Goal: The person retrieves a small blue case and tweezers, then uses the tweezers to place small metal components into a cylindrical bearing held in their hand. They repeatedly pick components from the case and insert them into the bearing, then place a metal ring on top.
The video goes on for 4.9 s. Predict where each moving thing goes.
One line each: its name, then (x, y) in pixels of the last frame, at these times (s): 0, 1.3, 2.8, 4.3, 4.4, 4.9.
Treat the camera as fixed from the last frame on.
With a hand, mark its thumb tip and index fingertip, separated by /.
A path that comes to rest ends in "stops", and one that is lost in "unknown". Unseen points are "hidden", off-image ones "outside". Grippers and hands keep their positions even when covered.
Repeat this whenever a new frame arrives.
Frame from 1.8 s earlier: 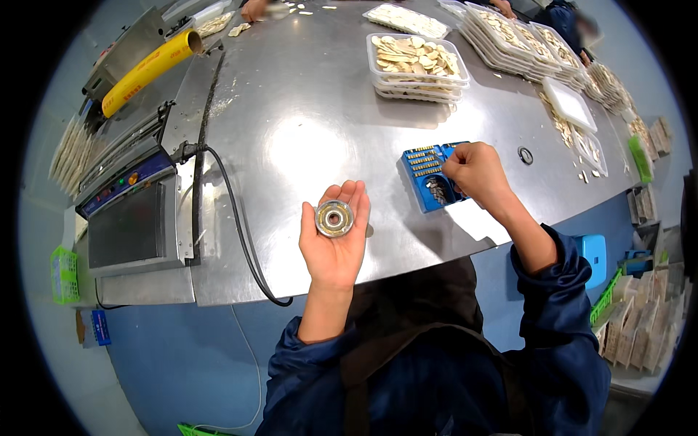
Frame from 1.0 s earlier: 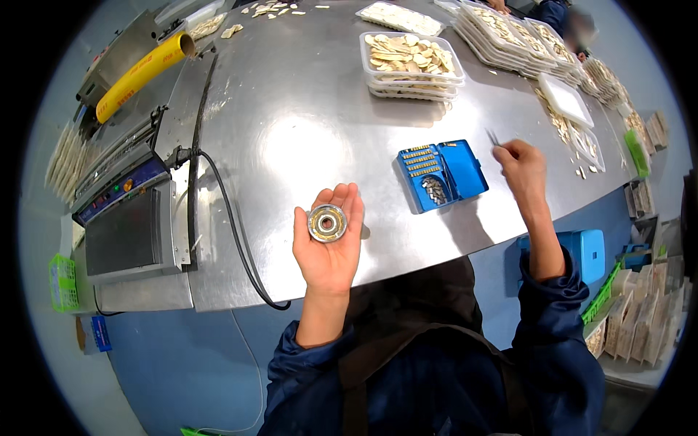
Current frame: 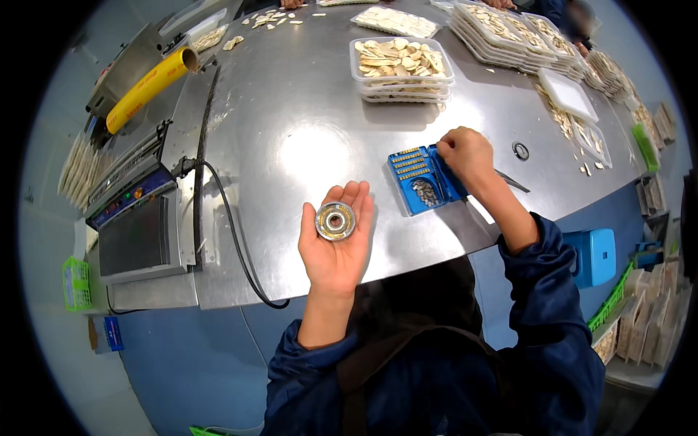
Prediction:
round metal bearing: (335, 221) (349, 217) (349, 216) (376, 226) (371, 222) (358, 208)
left hand: (308, 204)/(337, 190) (321, 201)/(353, 184) (316, 206)/(350, 186) (332, 195)/(387, 188) (332, 199)/(382, 186) (331, 197)/(364, 182)
right hand: (441, 144)/(443, 147) (383, 242)/(385, 237) (364, 239)/(379, 231) (386, 256)/(360, 185) (381, 248)/(367, 175) (510, 174)/(514, 160)

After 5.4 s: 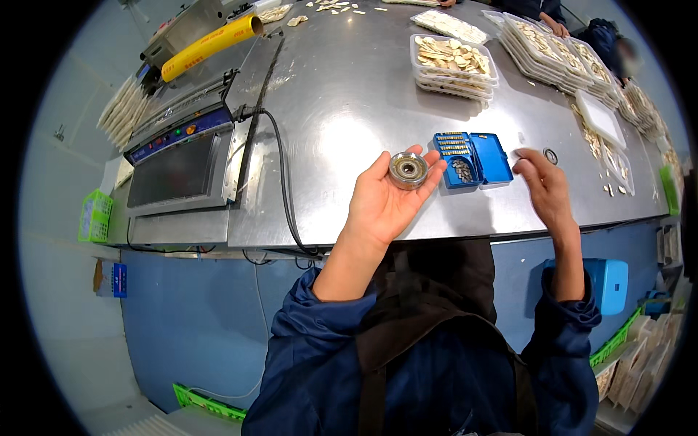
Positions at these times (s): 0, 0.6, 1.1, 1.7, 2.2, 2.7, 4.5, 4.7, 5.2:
round metal bearing: (408, 170) (410, 176) (412, 176) (410, 175) (410, 177) (410, 177) (386, 167) stops
metal tweezers: (520, 157) (423, 175) (424, 174) (422, 174) (419, 176) (419, 177) (406, 199) (407, 200) (414, 198)
left hand: (388, 153)/(420, 149) (387, 159)/(417, 154) (391, 159)/(420, 155) (387, 159)/(415, 154) (388, 160)/(415, 156) (389, 161)/(415, 156) (358, 160)/(385, 144) stops
right hand: (519, 165)/(520, 161) (439, 178)/(444, 168) (440, 176)/(444, 167) (441, 176)/(447, 171) (439, 178)/(440, 170) (438, 178)/(438, 169) (422, 213)/(432, 220) (423, 211)/(432, 220) (428, 209)/(436, 217)

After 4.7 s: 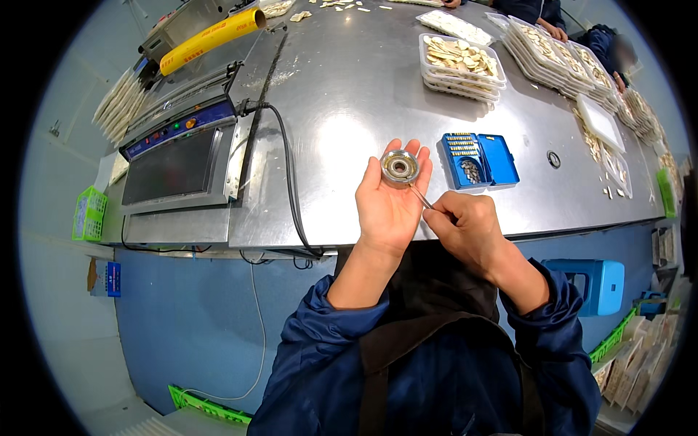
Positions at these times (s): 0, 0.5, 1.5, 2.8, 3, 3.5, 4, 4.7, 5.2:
round metal bearing: (399, 168) (399, 168) (387, 170) (383, 169) (382, 166) (384, 165) (385, 168) (386, 172) (393, 174)
metal tweezers: (424, 201) (431, 198) (461, 146) (537, 167) hidden hidden hidden (536, 178) (536, 178)
left hand: (373, 158)/(399, 142) (373, 161)/(399, 145) (363, 162)/(388, 146) (360, 160)/(385, 144) stops
right hand: (436, 211)/(444, 221) (441, 210)/(448, 218) (468, 150)/(471, 155) (537, 172)/(543, 178) (513, 150)/(512, 146) (501, 148)/(497, 143) (499, 148)/(498, 145) (478, 173)/(468, 168) (459, 178)/(452, 179)

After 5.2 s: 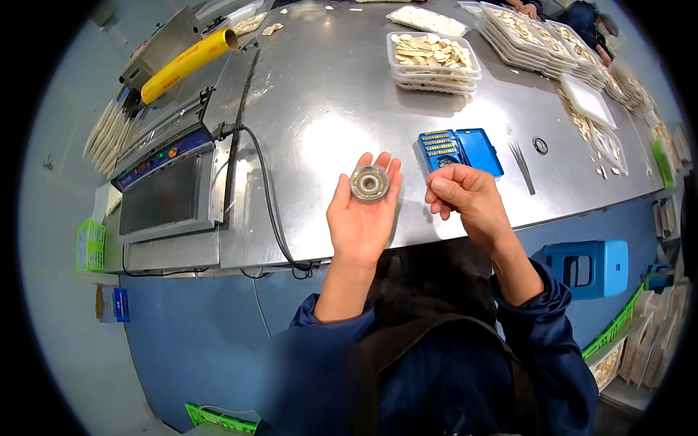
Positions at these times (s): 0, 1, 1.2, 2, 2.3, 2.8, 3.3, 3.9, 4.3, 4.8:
round metal bearing: (369, 183) (381, 180) (380, 180) (380, 178) (381, 180) (380, 181) (382, 180) (392, 184) (388, 185) (397, 182)
left hand: (345, 175)/(369, 158) (353, 171)/(380, 156) (353, 171)/(380, 156) (353, 174)/(380, 154) (353, 173)/(381, 155) (354, 172)/(380, 155) (356, 172)/(383, 157) (365, 157)/(408, 155) (355, 165)/(402, 154) (362, 159)/(409, 156)
right hand: (434, 181)/(427, 182) (403, 211)/(400, 203) (402, 208)/(403, 204) (398, 203)/(399, 199) (395, 201)/(408, 198) (392, 199)/(407, 199) (390, 200)/(411, 192) (404, 213)/(382, 151) (385, 210)/(392, 148) (402, 209)/(396, 141)

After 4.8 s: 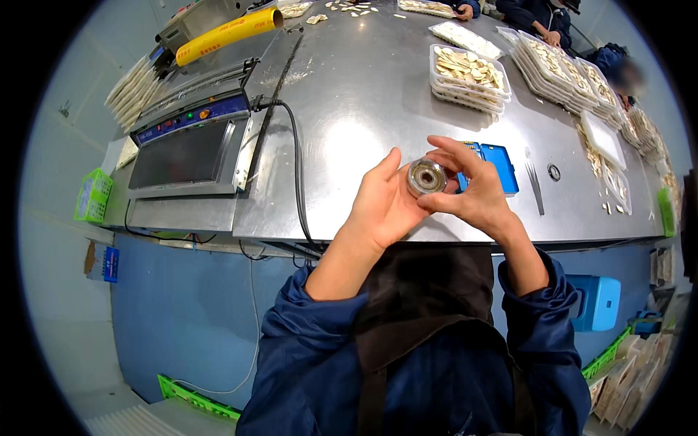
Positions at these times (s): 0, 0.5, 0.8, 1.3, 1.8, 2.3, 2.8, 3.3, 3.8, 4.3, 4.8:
round metal bearing: (426, 178) (416, 168) (417, 170) (419, 171) (419, 176) (420, 179) (423, 181) (412, 177) (403, 171) (405, 170) (390, 167)
metal tweezers: (536, 189) (536, 189) (534, 179) (467, 166) (448, 174) (448, 174) (448, 174) (444, 157) (422, 196) (425, 196) (470, 164)
left hand: (396, 152)/(441, 157) (395, 154)/(426, 151) (396, 155)/(427, 153) (400, 157)/(427, 154) (396, 163)/(422, 157) (397, 167)/(423, 160) (401, 169)/(425, 160) (390, 166)/(414, 158) (377, 162)/(403, 151) (380, 162)/(405, 151) (366, 160)/(391, 147)
right hand: (428, 203)/(431, 141) (544, 175)/(551, 170) (536, 182)/(541, 180) (467, 170)/(480, 163) (447, 175)/(462, 168) (447, 181)/(460, 170) (447, 181)/(459, 172) (457, 171)/(464, 166) (433, 214)/(443, 222) (435, 212)/(445, 222) (479, 169)/(482, 178)

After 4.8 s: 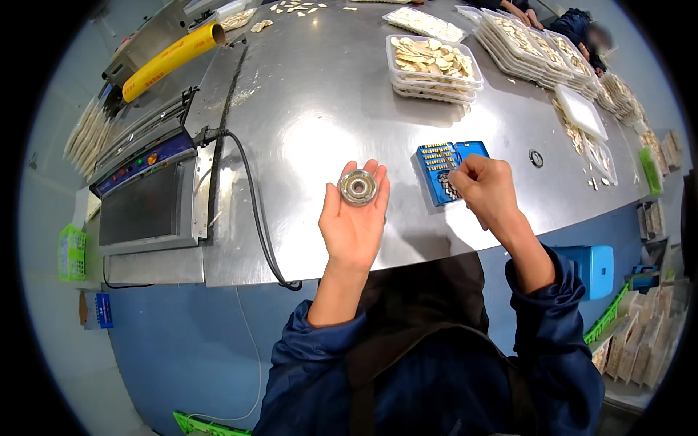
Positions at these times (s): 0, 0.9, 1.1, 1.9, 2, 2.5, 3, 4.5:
round metal bearing: (358, 187) (360, 188) (361, 188) (359, 188) (358, 187) (354, 185) hidden (375, 191)
metal tweezers: (448, 179) (431, 164) (432, 164) (527, 165) (526, 174) (526, 188) stops
right hand: (457, 175)/(461, 184) (438, 162)/(444, 170) (438, 162)/(444, 169) (525, 171)/(528, 177) (526, 180)/(530, 181) (479, 160)/(465, 146) (477, 152)/(473, 147) (415, 231)/(413, 221)

